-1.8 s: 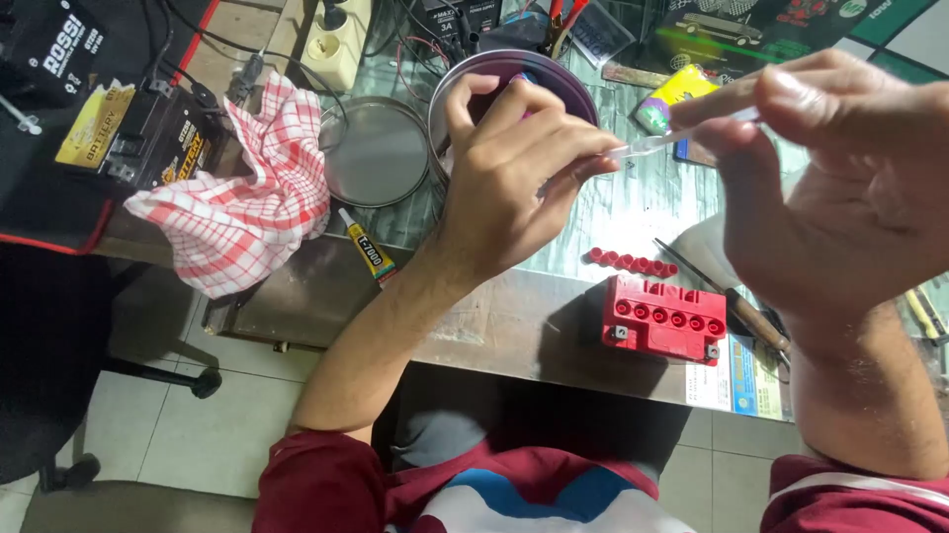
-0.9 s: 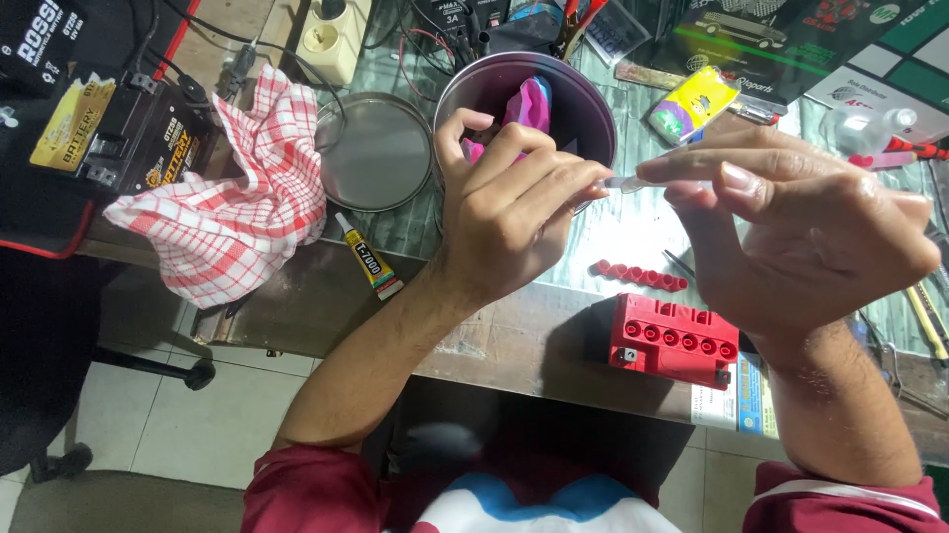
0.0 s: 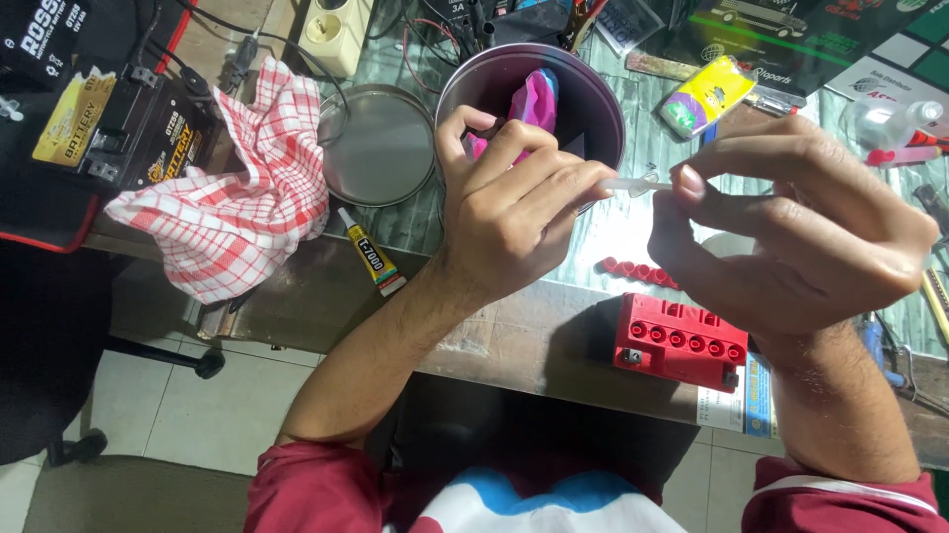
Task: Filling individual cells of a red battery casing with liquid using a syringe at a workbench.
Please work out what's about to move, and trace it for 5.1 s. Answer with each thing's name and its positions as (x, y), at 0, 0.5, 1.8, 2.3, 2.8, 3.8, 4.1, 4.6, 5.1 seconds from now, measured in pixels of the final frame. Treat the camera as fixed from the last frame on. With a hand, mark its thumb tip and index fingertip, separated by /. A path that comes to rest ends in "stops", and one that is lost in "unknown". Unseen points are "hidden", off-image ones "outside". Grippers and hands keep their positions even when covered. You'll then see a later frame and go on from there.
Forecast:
thin clear plastic syringe: (641, 185) (624, 186) (673, 206) (661, 199) (656, 205) (676, 209) (653, 204) (666, 209) (681, 211)
left hand: (607, 172)/(597, 176) (605, 179)/(600, 179) (626, 193)/(609, 187) (620, 182)/(608, 184) (622, 189)/(608, 184) (621, 180)/(609, 178) (626, 185)/(608, 184) (614, 175)/(611, 186) (630, 185)/(613, 182)
right hand: (680, 156)/(704, 213) (634, 165)/(663, 209) (736, 205)/(758, 236) (693, 182)/(720, 234) (688, 188)/(711, 233) (688, 251)/(767, 248) (673, 199)/(709, 233) (716, 198)/(729, 250) (763, 195)/(769, 257)

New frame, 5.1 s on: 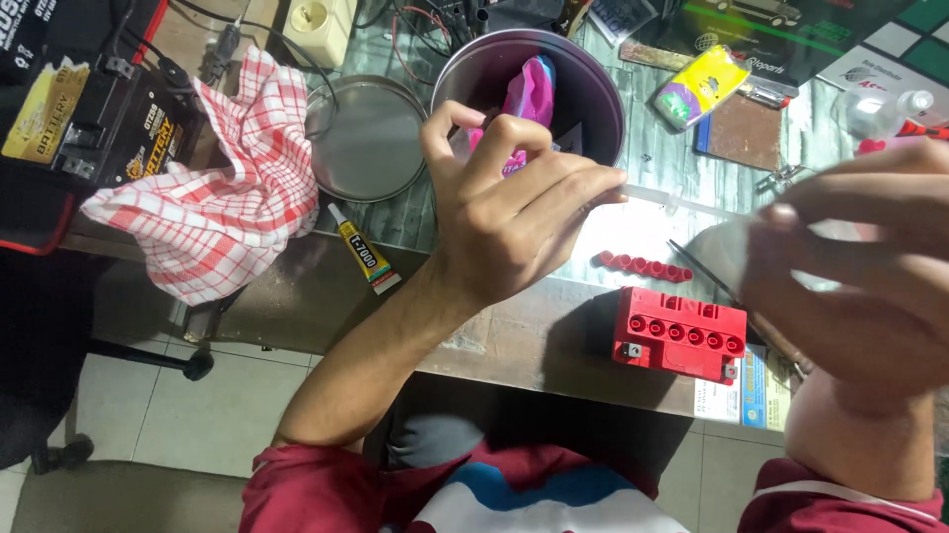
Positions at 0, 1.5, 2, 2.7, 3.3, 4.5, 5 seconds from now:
thin clear plastic syringe: (685, 204) (694, 212) (704, 199) (777, 329) (723, 326) (703, 317) (691, 324)
left hand: (634, 177)/(616, 175) (629, 179)/(626, 178) (625, 170)/(614, 166) (742, 354)/(734, 336) (700, 345)/(685, 335) (679, 330)/(677, 324) (677, 332)/(676, 326)
right hand: (768, 187)/(775, 250) (742, 222)/(774, 251) (782, 210)/(820, 269) (769, 319)/(768, 292) (710, 327)/(709, 314) (695, 315)/(692, 299) (694, 302)/(707, 305)

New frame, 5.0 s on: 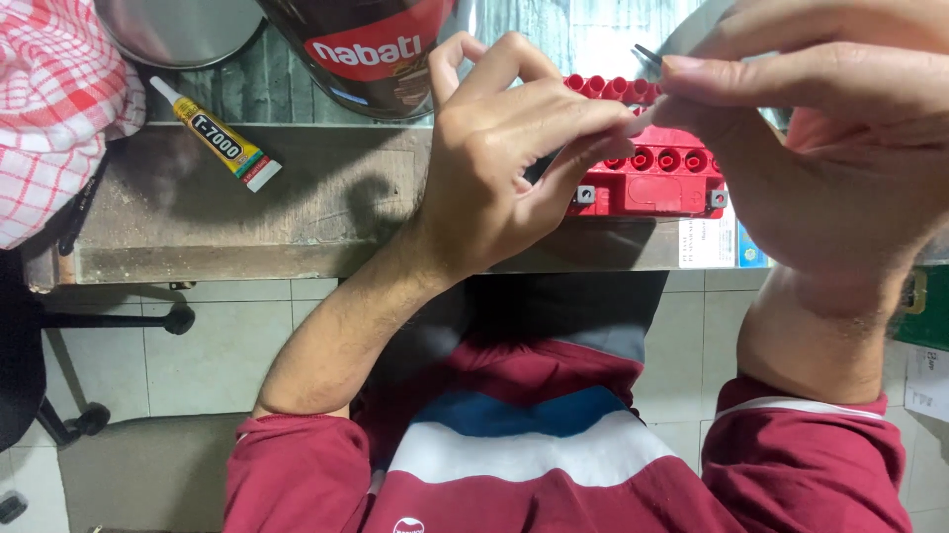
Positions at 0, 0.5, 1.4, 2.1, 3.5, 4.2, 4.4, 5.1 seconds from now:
thin clear plastic syringe: (649, 114) (694, 106) (680, 102) (647, 85) (667, 108) (657, 95) (678, 77) (694, 82)
left hand: (628, 131)/(629, 125) (615, 122)/(625, 145) (624, 134)/(630, 137) (653, 127)/(644, 100) (649, 144)/(639, 123) (643, 135)/(637, 120) (648, 140)/(635, 127) (641, 135)/(635, 117)
right hand: (652, 77)/(672, 76) (813, 22)/(836, 23) (706, 15)/(746, 22) (632, 67)/(676, 127) (650, 62)/(718, 111) (677, 40)/(743, 71) (703, 22)/(768, 53) (754, 30)/outside

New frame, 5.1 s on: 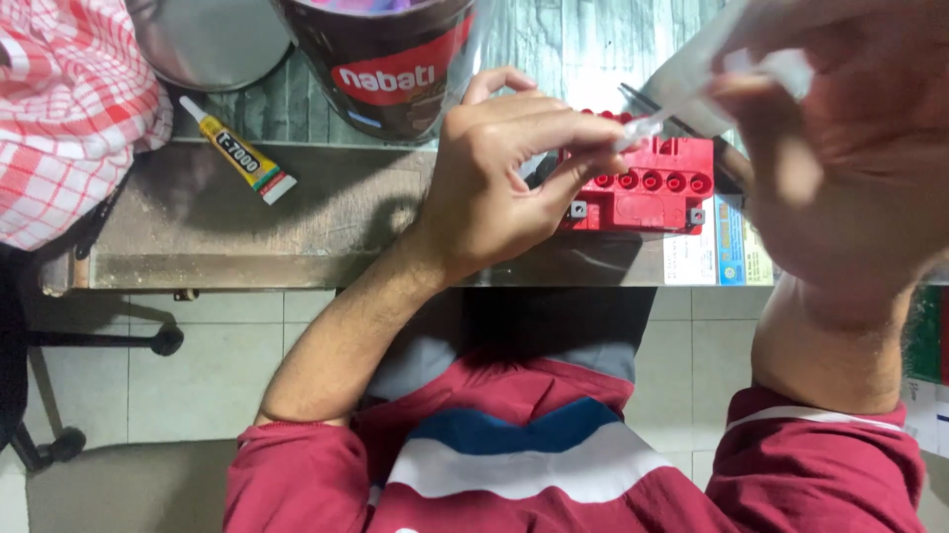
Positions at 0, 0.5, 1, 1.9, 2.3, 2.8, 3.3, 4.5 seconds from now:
thin clear plastic syringe: (667, 113) (642, 115) (652, 114) (679, 107) (675, 106) (693, 101) (689, 93) (709, 92)
right hand: (714, 72)/(786, 49) (667, 70)/outside (678, 81)/outside (744, 43)/(780, 28) (769, 29)/outside (766, 33)/(825, 7) (771, 25)/outside (655, 112)/(636, 68)

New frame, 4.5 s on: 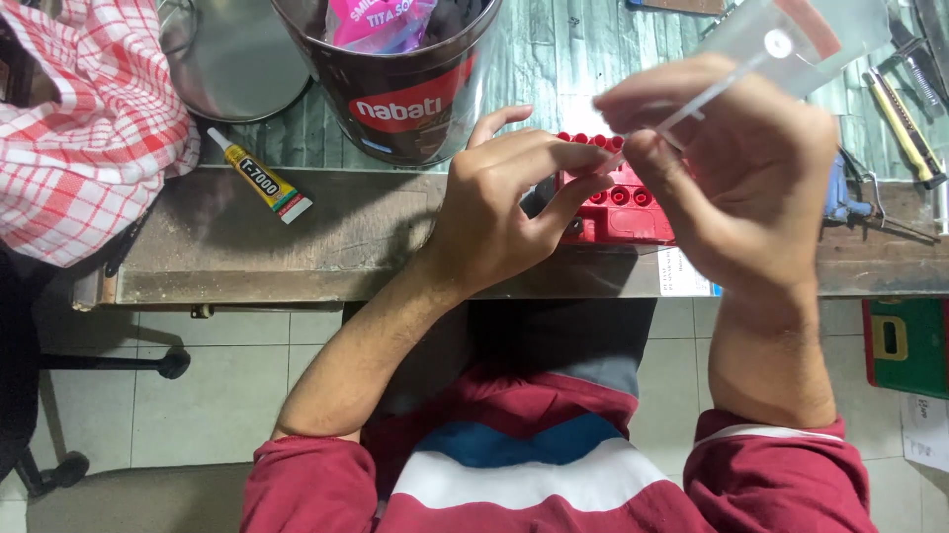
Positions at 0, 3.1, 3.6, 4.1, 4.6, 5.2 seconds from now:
thin clear plastic syringe: (682, 114) outside outside outside outside outside
right hand: (634, 131)/(617, 95) outside outside outside outside outside

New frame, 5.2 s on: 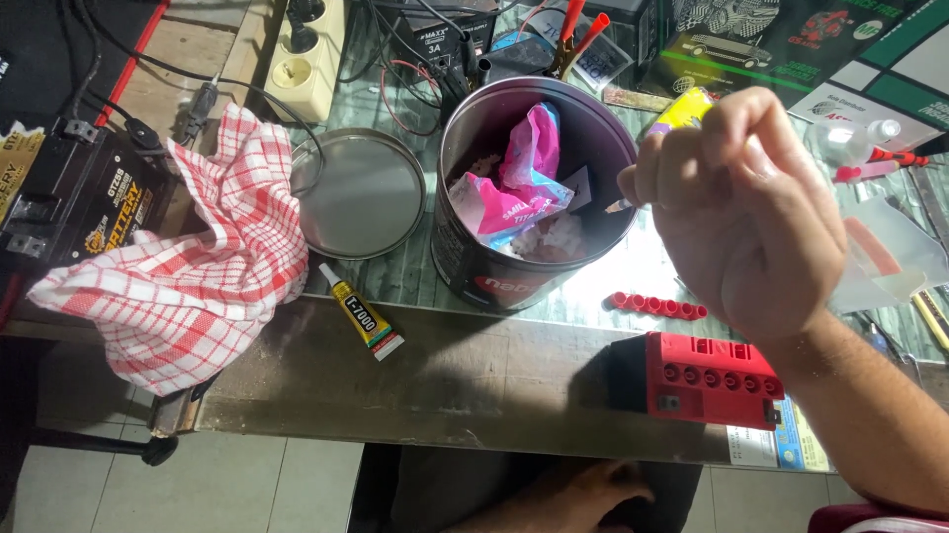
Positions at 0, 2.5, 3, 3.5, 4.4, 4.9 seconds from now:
thin clear plastic syringe: (624, 204) (623, 193) (616, 197) (625, 192) (811, 395) (789, 403)
right hand: (739, 170)/(722, 177) (778, 169)/(722, 183) (740, 181)/(706, 200) (749, 171)/(699, 185) (850, 393)/(842, 367) (830, 405)/(796, 374)

